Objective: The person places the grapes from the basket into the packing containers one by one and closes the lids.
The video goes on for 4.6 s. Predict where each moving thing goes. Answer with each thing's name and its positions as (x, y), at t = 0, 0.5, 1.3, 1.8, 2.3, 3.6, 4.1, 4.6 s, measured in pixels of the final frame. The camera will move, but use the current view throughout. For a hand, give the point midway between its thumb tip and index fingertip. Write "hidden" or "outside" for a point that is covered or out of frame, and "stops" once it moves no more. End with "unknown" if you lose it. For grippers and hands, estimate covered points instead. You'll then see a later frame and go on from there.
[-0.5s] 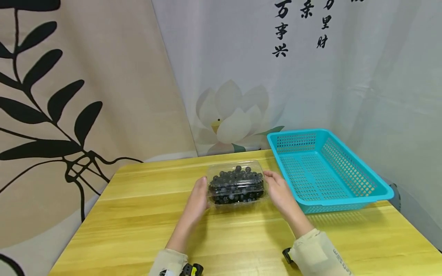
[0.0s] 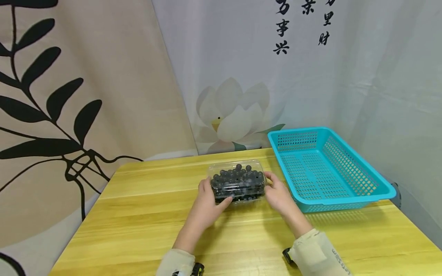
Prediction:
clear plastic container of dark grapes: (237, 183) (237, 182) (237, 184) (236, 183) (234, 181) (232, 173) stops
left hand: (216, 185) (217, 189) (208, 188) (204, 194) (206, 199) (206, 191) stops
right hand: (261, 178) (261, 182) (263, 186) (262, 189) (260, 190) (252, 186) stops

